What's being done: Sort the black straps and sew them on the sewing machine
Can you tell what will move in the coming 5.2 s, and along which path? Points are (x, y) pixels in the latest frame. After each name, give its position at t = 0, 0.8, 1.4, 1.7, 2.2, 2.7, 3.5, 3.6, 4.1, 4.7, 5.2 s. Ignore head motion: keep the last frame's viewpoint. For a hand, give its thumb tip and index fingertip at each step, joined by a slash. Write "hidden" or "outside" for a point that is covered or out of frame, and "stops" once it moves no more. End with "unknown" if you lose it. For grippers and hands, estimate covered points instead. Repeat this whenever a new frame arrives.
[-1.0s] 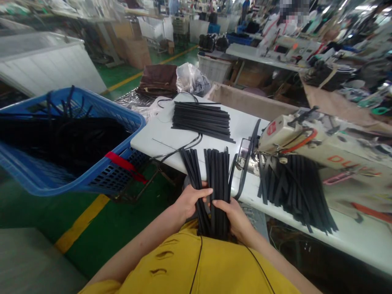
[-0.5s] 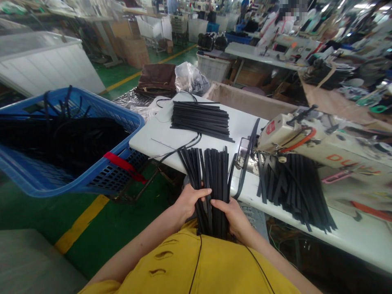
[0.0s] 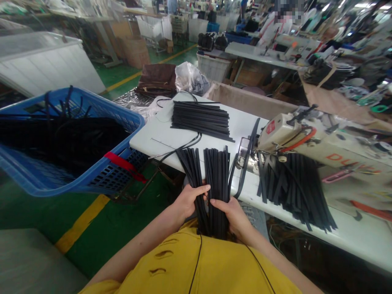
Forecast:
left hand: (210, 187)/(208, 186) (206, 189)/(205, 188) (209, 190)/(209, 186) (207, 191)/(208, 186) (212, 192)/(208, 190) (204, 190)/(204, 184) (206, 191)/(206, 186) (205, 191)/(205, 186) (212, 192)/(210, 188) (205, 191)/(206, 190) (209, 192)/(205, 194)
right hand: (210, 200)/(210, 192) (212, 200)/(211, 192) (212, 197)/(213, 197) (212, 199)/(212, 193) (212, 199)/(211, 195) (212, 199)/(211, 191) (211, 199)/(210, 193) (211, 199)/(210, 192) (210, 198)/(210, 192) (216, 194)/(213, 197) (213, 197)/(212, 193)

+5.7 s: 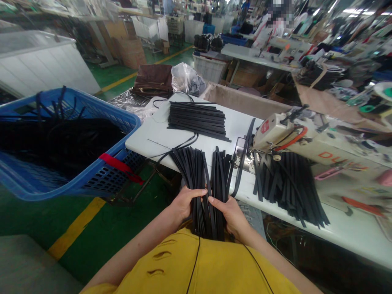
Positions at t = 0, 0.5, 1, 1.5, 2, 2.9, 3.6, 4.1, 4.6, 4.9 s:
right hand: (209, 197)/(209, 192) (211, 196)/(209, 192) (207, 198)/(209, 192) (208, 198)/(210, 195) (211, 194)/(208, 196) (212, 194)/(210, 193) (210, 194)/(207, 194) (213, 191)/(212, 200) (213, 192)/(211, 196) (211, 194)/(209, 191)

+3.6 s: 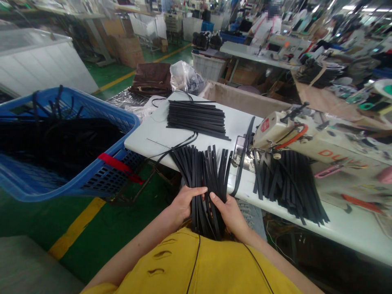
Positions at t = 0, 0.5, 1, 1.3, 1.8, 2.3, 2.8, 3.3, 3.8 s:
bundle of black straps: (203, 187) (202, 187) (203, 187) (202, 187) (201, 186) (200, 186) (199, 188) (185, 194) (174, 187)
left hand: (207, 189)/(204, 191) (203, 191)/(204, 186) (203, 190)/(203, 184) (203, 190)/(203, 188) (207, 189)/(207, 187) (210, 186)/(207, 182) (209, 189)/(207, 185) (194, 194)/(194, 184) (182, 188)/(182, 176)
right hand: (210, 193)/(208, 193) (213, 190)/(212, 199) (213, 191)/(211, 195) (211, 193)/(209, 190) (209, 196)/(206, 193) (206, 198)/(203, 199) (202, 198)/(199, 192) (207, 155)/(206, 157) (214, 140)/(210, 141)

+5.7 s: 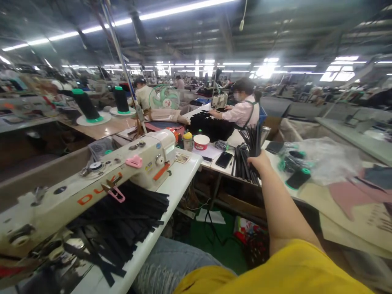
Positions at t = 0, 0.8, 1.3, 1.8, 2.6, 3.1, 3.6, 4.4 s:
bundle of black straps: (254, 151) (259, 171) hidden hidden hidden hidden hidden hidden
right hand: (243, 159)/(250, 149) (229, 156)/(231, 151) outside outside outside unknown

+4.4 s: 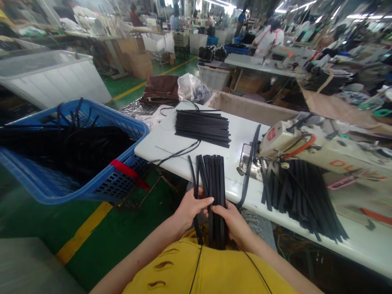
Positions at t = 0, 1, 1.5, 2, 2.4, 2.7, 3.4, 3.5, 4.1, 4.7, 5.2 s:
left hand: (215, 196)/(207, 195) (205, 197)/(205, 193) (215, 195)/(209, 198) (206, 194)/(207, 195) (217, 195)/(209, 197) (216, 195)/(210, 196) (218, 196)/(211, 196) (218, 195)/(209, 196) (211, 195)/(209, 195) (209, 195)/(210, 192) (217, 197)/(210, 194)

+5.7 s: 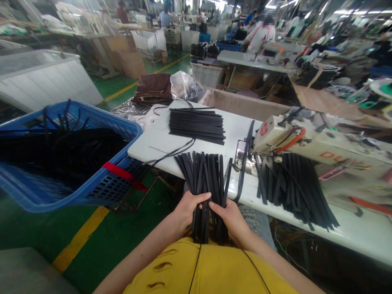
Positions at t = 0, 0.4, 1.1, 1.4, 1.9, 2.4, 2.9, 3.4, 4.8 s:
right hand: (209, 201)/(208, 198) (210, 201)/(210, 196) (209, 200)/(208, 199) (211, 198)/(210, 202) (211, 199)/(208, 199) (208, 201)/(208, 202) (211, 199)/(210, 201) (210, 200)/(209, 202) (208, 200)/(206, 209)

